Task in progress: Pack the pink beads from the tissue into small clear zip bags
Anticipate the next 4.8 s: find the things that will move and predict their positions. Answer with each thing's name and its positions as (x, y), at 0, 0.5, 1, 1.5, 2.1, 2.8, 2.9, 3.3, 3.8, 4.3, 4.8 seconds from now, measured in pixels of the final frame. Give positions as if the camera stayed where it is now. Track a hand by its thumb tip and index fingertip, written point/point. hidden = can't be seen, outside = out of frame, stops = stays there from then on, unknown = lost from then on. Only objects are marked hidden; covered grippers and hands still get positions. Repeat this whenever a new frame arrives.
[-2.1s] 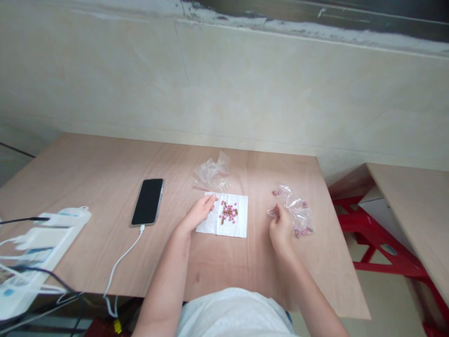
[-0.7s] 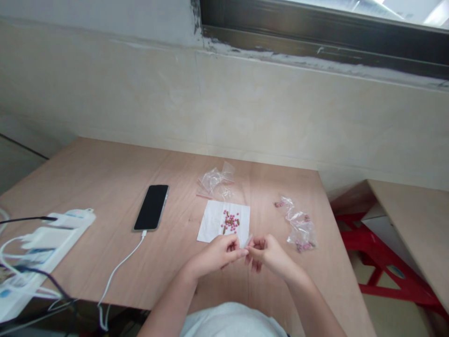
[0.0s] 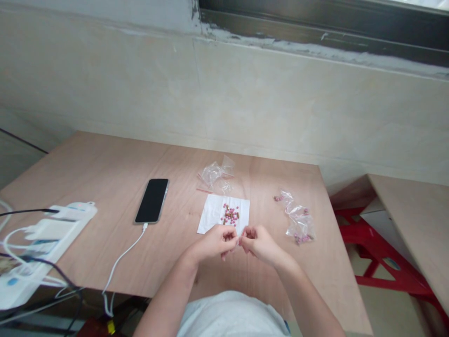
small clear zip bag: (238, 242) (230, 237) (234, 235) (233, 241) (214, 227) (213, 225) (213, 225) (215, 222) (216, 222) (219, 223) (233, 230)
left hand: (241, 242)/(236, 248) (231, 241)/(233, 234) (228, 238)/(239, 222) (234, 255)/(238, 229) (212, 235)/(212, 221) (212, 235)/(209, 214) (212, 235)/(208, 213) (210, 227)/(209, 211) (211, 226)/(210, 212) (213, 228)/(211, 213) (219, 226)/(220, 218)
right hand: (240, 240)/(244, 246) (233, 244)/(238, 247) (235, 240)/(237, 243) (239, 235)/(239, 240) (225, 231)/(226, 232) (226, 229)/(227, 230) (226, 229)/(227, 230) (227, 229)/(228, 230) (229, 228)/(228, 228) (233, 225)/(231, 226) (247, 223)/(250, 207)

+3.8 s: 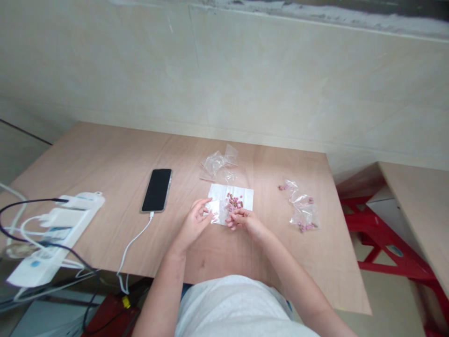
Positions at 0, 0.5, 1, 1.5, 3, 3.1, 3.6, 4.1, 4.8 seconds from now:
small clear zip bag: (219, 211) (221, 211) (236, 218) (239, 233) (248, 241) (249, 241) (246, 240) (248, 240) (241, 201)
left hand: (214, 214)/(213, 201) (216, 216)/(213, 201) (222, 214)/(223, 207) (239, 215)/(239, 221) (242, 219)/(235, 228) (243, 219)/(236, 229) (242, 222)/(231, 231) (244, 221)/(239, 232) (230, 199)/(229, 207)
right hand: (232, 216)/(230, 216) (236, 213)/(234, 214) (250, 211)/(253, 195) (242, 216)/(242, 217) (244, 218)/(243, 220) (244, 219)/(243, 221) (249, 217)/(249, 219) (248, 216)/(251, 220) (270, 200)/(267, 200)

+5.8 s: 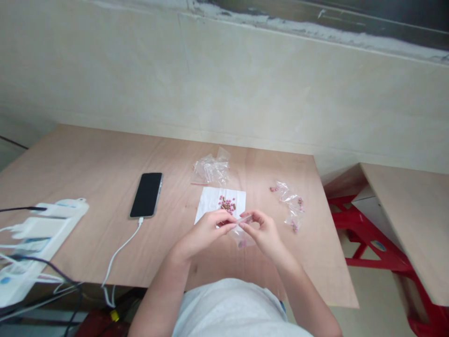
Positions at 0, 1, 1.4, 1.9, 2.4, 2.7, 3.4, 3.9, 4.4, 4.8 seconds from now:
small clear zip bag: (243, 233) (237, 235) (235, 237) (230, 229) (232, 230) (228, 230) (202, 217) (205, 214) (206, 209) (206, 209)
left hand: (236, 226)/(240, 227) (237, 237)/(232, 240) (232, 235)/(230, 240) (225, 229)/(234, 216) (226, 227)/(240, 215) (230, 249)/(234, 215) (201, 229)/(199, 214) (199, 223)/(198, 207) (201, 219)/(199, 200) (199, 217)/(199, 199)
right hand: (241, 224)/(244, 218) (232, 230)/(235, 238) (233, 235)/(237, 242) (233, 234)/(238, 237) (238, 228)/(236, 230) (231, 228)/(229, 232) (210, 224)/(212, 224) (213, 221)/(215, 222) (214, 220)/(216, 222) (218, 219)/(217, 220)

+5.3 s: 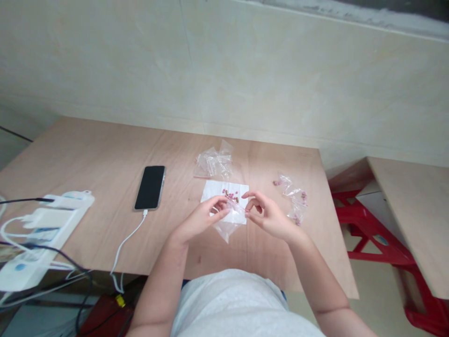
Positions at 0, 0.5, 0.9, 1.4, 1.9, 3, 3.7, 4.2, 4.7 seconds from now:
small clear zip bag: (229, 221) (238, 218) (238, 224) (237, 222) (237, 218) (238, 222) (243, 223) (242, 220) (237, 226)
left hand: (226, 209)/(227, 205) (236, 211)/(234, 213) (236, 210)/(230, 218) (231, 211)/(226, 219) (233, 211)/(228, 219) (235, 213)/(228, 225) (239, 214)/(238, 221) stops
right hand: (248, 214)/(245, 200) (249, 205)/(248, 205) (247, 209)/(245, 209) (251, 207)/(254, 211) (245, 210)/(243, 209) (250, 209)/(249, 211) (248, 209)/(250, 211) (245, 211)/(247, 213) (241, 217)/(240, 214)

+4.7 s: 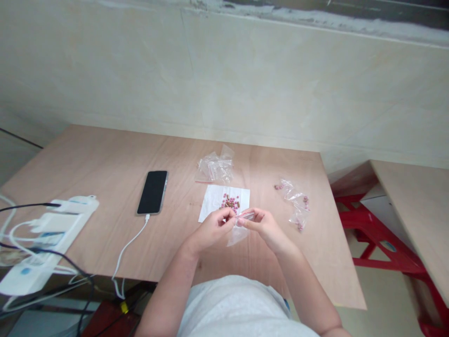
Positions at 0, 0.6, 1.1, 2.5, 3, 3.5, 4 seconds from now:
small clear zip bag: (238, 230) (238, 230) (239, 225) (213, 169) stops
small clear zip bag: (297, 221) (297, 221) (297, 221) (255, 224) (244, 218) (240, 234) (236, 225)
left hand: (237, 219)/(235, 226) (236, 220)/(235, 225) (230, 218)/(229, 222) (245, 217)/(248, 217) (237, 218)/(235, 222) (241, 235)/(236, 237) (234, 230)/(238, 221)
right hand: (242, 222)/(241, 218) (243, 219)/(242, 219) (249, 212)/(249, 216) (264, 221)/(261, 214) (252, 218)/(259, 211) (237, 231)/(239, 239) (241, 232)/(245, 238)

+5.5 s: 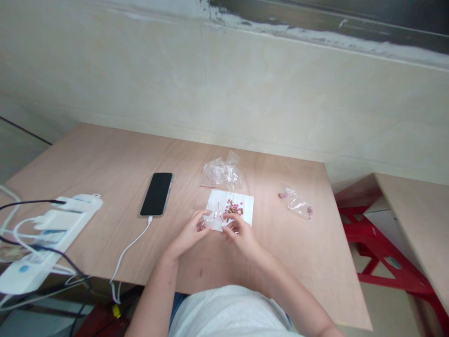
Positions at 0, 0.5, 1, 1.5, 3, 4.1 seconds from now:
small clear zip bag: (214, 221) (212, 218) (213, 215) (216, 214) (231, 216) (245, 240)
left hand: (211, 226)/(212, 213) (208, 226)/(209, 208) (208, 222)/(206, 203) (208, 217)/(206, 201) (210, 215)/(211, 205) (242, 223)/(239, 231)
right hand: (223, 227)/(224, 218) (217, 220)/(220, 221) (221, 220)/(223, 221) (224, 220)/(224, 220) (243, 221)/(248, 210) (245, 223)/(245, 224)

